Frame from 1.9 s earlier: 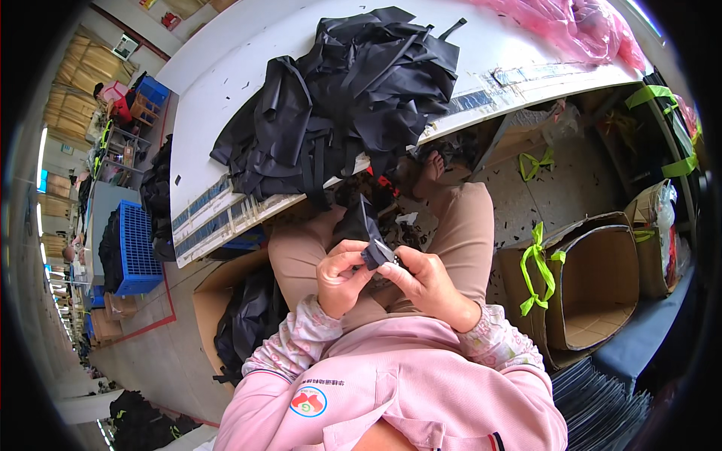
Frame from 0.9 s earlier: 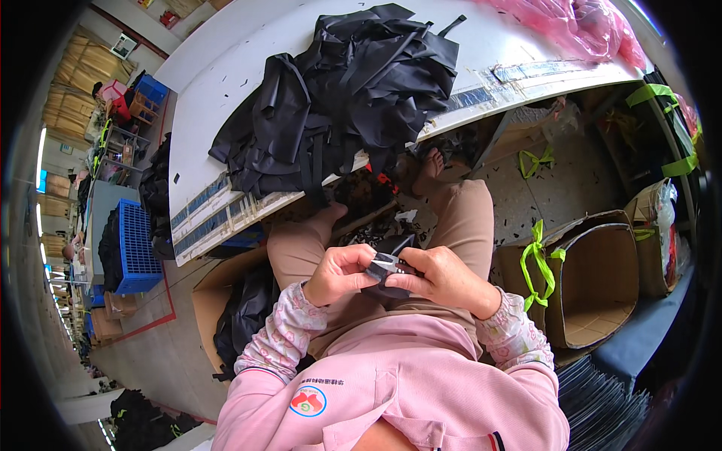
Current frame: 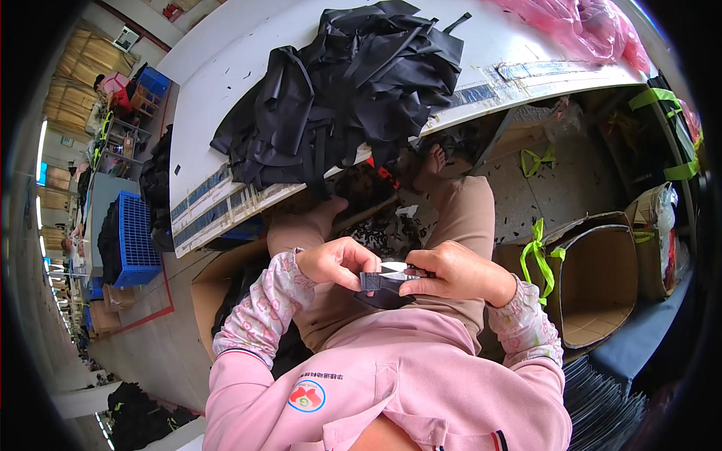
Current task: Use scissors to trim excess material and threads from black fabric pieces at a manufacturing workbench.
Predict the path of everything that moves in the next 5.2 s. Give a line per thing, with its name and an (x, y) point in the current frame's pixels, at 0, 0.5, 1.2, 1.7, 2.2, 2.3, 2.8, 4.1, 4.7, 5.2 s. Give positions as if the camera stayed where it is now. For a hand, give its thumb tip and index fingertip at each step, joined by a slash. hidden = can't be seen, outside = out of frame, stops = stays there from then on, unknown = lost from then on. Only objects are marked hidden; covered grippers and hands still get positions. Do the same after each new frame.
small thread scissors: (404, 272) (400, 283) (397, 291) (397, 291) (404, 276) (410, 260) (399, 259) (404, 258) (403, 255) (422, 230)
black fabric piece: (382, 289) (382, 293) (382, 300) (382, 299) (386, 290) (378, 272) (384, 245) (385, 245) (389, 243) (320, 267)
left hand: (360, 291)/(366, 291) (364, 296)/(368, 295) (370, 307)/(370, 304) (370, 306)/(374, 303) (376, 294)/(387, 289) (378, 273)/(387, 266) (376, 258)/(379, 252) (378, 258)/(383, 250) (382, 258)/(384, 252) (288, 267)/(282, 263)
right hand: (406, 297)/(418, 278) (402, 306)/(414, 285) (399, 310)/(411, 295) (399, 314)/(412, 295) (404, 298)/(417, 283) (403, 287)/(421, 273) (391, 278)/(411, 266) (395, 277)/(416, 265) (397, 270)/(420, 262) (417, 249)/(434, 236)

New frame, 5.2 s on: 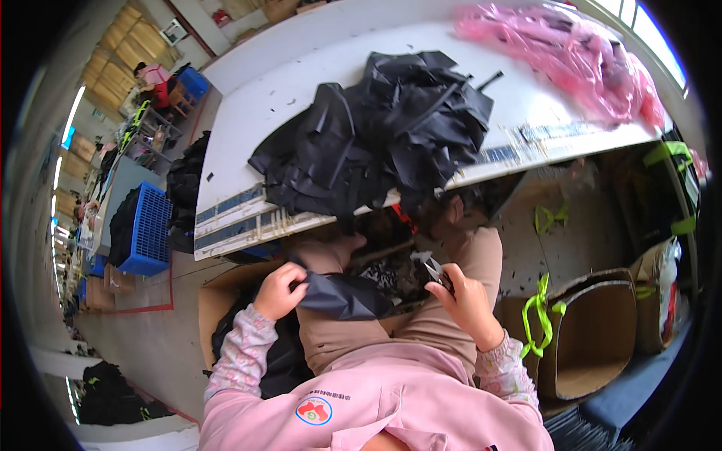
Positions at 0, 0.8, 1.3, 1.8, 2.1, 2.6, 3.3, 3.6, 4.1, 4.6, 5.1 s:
small thread scissors: (437, 273) (404, 284) (407, 210) (475, 218) (463, 186) (436, 185) (492, 160) (445, 162) (461, 199) (419, 223) (469, 229)
black fabric piece: (325, 130) (320, 132) (331, 109) (413, 251) (417, 233) (378, 237) (417, 180) (394, 194) (374, 215) (357, 212) (356, 216)
left hand: (306, 290)/(300, 285) (326, 181)/(313, 174) (360, 177)/(351, 177) (394, 267)/(393, 194) (415, 290)/(423, 227) (392, 234)/(395, 193) (376, 219)/(382, 214) (379, 238)/(393, 222) (346, 219)/(354, 200) (351, 235)/(358, 217) (346, 226)/(321, 200)
right hand: (429, 289)/(447, 280) (396, 290)/(407, 284) (373, 220)/(392, 167) (458, 220)/(436, 190) (444, 185)/(435, 165) (410, 194)/(398, 184) (467, 154)/(474, 152) (438, 176)/(432, 172) (436, 216)/(435, 193) (407, 231)/(399, 220) (444, 228)/(450, 216)

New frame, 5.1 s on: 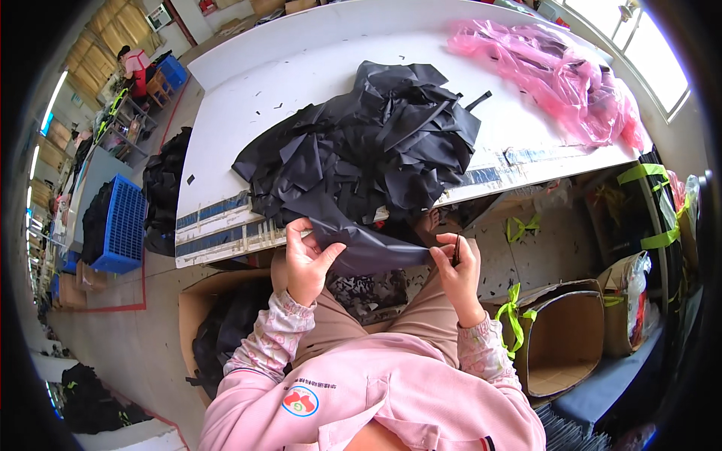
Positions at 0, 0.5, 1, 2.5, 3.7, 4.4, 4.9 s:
small thread scissors: (456, 251) (406, 260) (386, 239) (405, 269) (404, 248) (375, 277) (380, 275)
black fabric piece: (361, 245) (364, 241) (362, 246) (371, 273) (373, 281) (360, 241) (359, 241)
left hand: (342, 247)/(318, 220) (365, 267)/(360, 230) (352, 261)/(351, 242) (361, 261)/(372, 263) (368, 282)/(370, 275) (360, 274)/(358, 266) (362, 275)/(361, 267)
right hand: (433, 250)/(439, 239) (383, 267)/(387, 248) (392, 264)/(397, 245) (382, 276)/(389, 267) (383, 263)/(391, 247) (365, 288)/(376, 286) (369, 288)/(380, 285)

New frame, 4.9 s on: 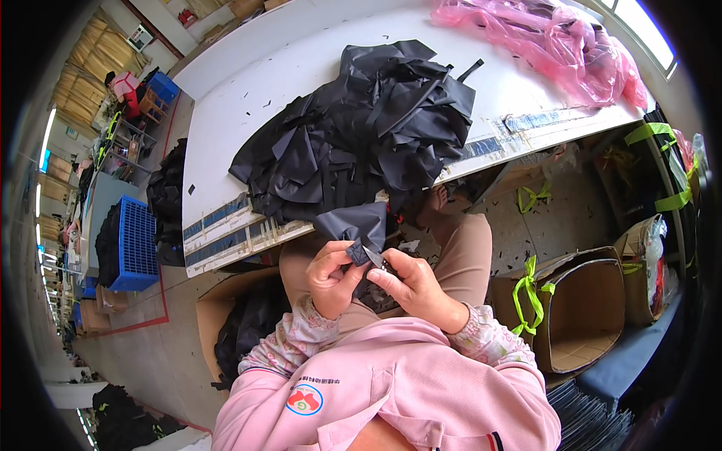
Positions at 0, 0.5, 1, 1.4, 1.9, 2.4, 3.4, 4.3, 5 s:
small thread scissors: (380, 263) (381, 266) (381, 265) (387, 264) (395, 274) (398, 272) (388, 297) (398, 276) (392, 272)
black fabric piece: (357, 230) (358, 233) (360, 233) (370, 238) (377, 262) (378, 269) (377, 320) (381, 287) (376, 264)
left hand: (363, 264)/(361, 256) (368, 268)/(364, 260) (368, 267)/(366, 259) (367, 269)/(367, 260) (366, 279)/(372, 272) (369, 286)/(376, 279) (360, 311)/(362, 310) (371, 282)/(377, 277) (375, 275)/(380, 267)
right hand: (370, 278)/(382, 273) (372, 279)/(384, 275) (370, 278)/(386, 274) (378, 277)/(393, 280) (386, 289)/(407, 279) (392, 288)/(413, 282) (391, 318)/(400, 300) (393, 295)/(409, 279) (385, 291)/(404, 279)

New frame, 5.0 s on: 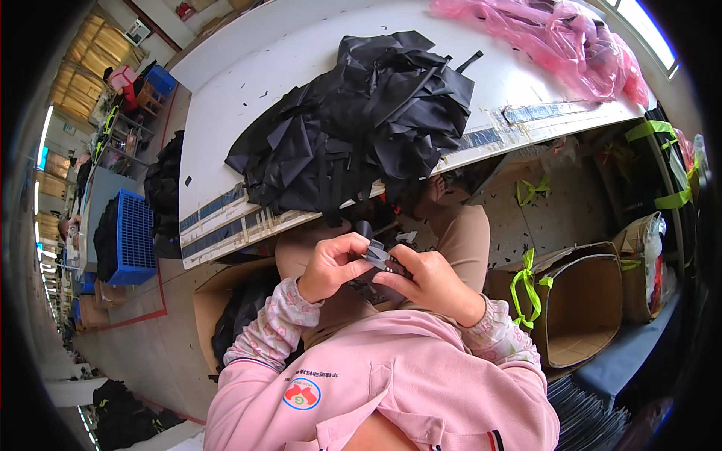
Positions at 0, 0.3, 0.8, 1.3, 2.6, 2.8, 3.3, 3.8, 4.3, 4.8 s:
small thread scissors: (387, 263) (387, 264) (406, 245) (386, 257) (406, 240) (397, 213) (397, 198) (484, 177) (527, 176) (560, 178)
black fabric piece: (371, 254) (370, 252) (308, 278) hidden hidden hidden hidden hidden hidden hidden
black fabric piece: hidden hidden (289, 150) (289, 150) (314, 149) (342, 185) (360, 213) (382, 203) (428, 212) (385, 181)
black fabric piece with strap: hidden hidden hidden hidden hidden hidden hidden (260, 136) (236, 157) (236, 157)
left hand: (370, 265)/(375, 258) (369, 268)/(375, 260) (278, 305)/(277, 302) (293, 209)/(287, 196) (319, 170)/(314, 177) (374, 250)/(367, 243) (335, 207)/(336, 190) (232, 107)/(225, 97) (307, 149)/(293, 125) (312, 226)/(325, 205)
right hand: (380, 282)/(400, 269) (382, 282)/(401, 269) (402, 261)/(415, 245) (381, 265)/(391, 251) (404, 247)/(405, 248) (387, 218)/(380, 211) (373, 210)/(371, 207) (451, 180)/(446, 175) (510, 169)/(499, 173) (539, 171)/(536, 163)

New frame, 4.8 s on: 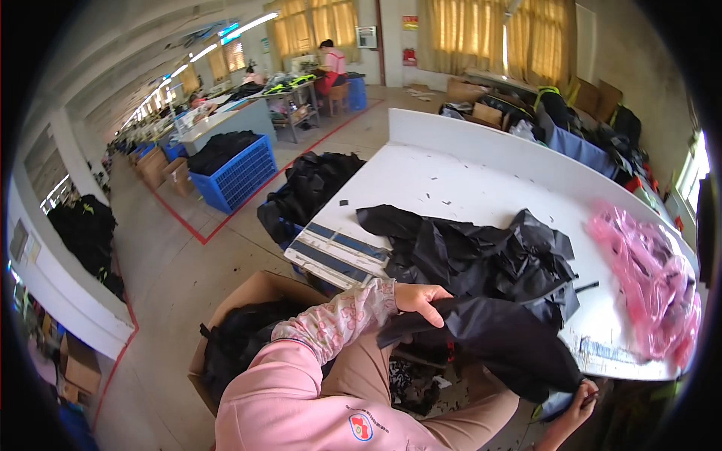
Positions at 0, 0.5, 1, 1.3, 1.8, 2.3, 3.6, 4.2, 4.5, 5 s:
small thread scissors: (590, 398) (503, 383) (530, 375) (524, 381) (524, 380) (526, 387) (486, 384) (486, 380) (482, 380) (492, 370)
black fabric piece: (502, 338) (436, 392) (480, 365) (476, 366) (474, 369) (476, 371) (480, 360) (459, 378) (467, 374) (457, 380)
left hand: (440, 330)/(456, 324) (465, 381)/(486, 382) (461, 367)/(478, 367) (470, 353)/(480, 351) (454, 361)/(466, 353) (457, 351)/(470, 342) (452, 367)/(459, 361) (458, 370)/(460, 364) (451, 385)/(463, 376) (458, 382)/(465, 378)
right hand: (581, 387)/(583, 382) (483, 391)/(483, 376) (520, 364)/(520, 370) (506, 375)/(513, 368) (509, 373)/(513, 372) (511, 378)/(509, 382) (470, 377)/(479, 375) (466, 379)/(470, 381) (465, 379)/(469, 381) (469, 375)/(473, 369)

